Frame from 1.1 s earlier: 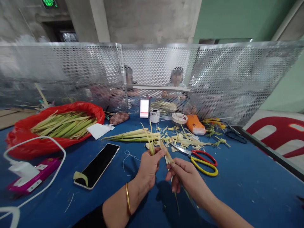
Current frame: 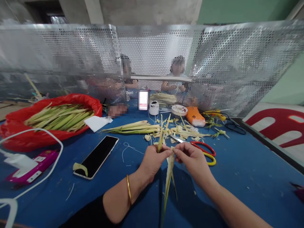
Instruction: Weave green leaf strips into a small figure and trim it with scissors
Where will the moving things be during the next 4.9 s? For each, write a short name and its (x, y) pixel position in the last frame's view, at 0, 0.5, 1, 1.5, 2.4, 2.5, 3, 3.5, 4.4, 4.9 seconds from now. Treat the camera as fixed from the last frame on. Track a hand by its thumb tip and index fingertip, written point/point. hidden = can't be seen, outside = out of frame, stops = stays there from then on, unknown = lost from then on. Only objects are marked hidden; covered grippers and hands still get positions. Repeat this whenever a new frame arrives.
partly woven green leaf figure: (161, 141) (161, 141) (162, 140) (164, 142) (165, 140) (164, 140) (160, 137) (152, 134) (140, 129) (138, 128)
long pale green leaf strip: (169, 172) (170, 173) (170, 174) (170, 173) (171, 173) (171, 172) (166, 173) (163, 176) (181, 180) (198, 166)
left hand: (174, 151)/(172, 153) (174, 150)/(173, 153) (172, 148)/(170, 155) (172, 148)/(172, 155) (171, 147)/(171, 157) (171, 148)/(171, 156) (166, 144)/(166, 149) (156, 137)/(158, 143) (145, 132)/(148, 137) (145, 131)/(148, 137)
right hand: (173, 148)/(176, 153) (174, 148)/(176, 152) (172, 150)/(175, 153) (173, 148)/(175, 153) (174, 149)/(175, 154) (174, 149)/(176, 155) (173, 156)/(173, 162) (170, 168)/(170, 177) unknown

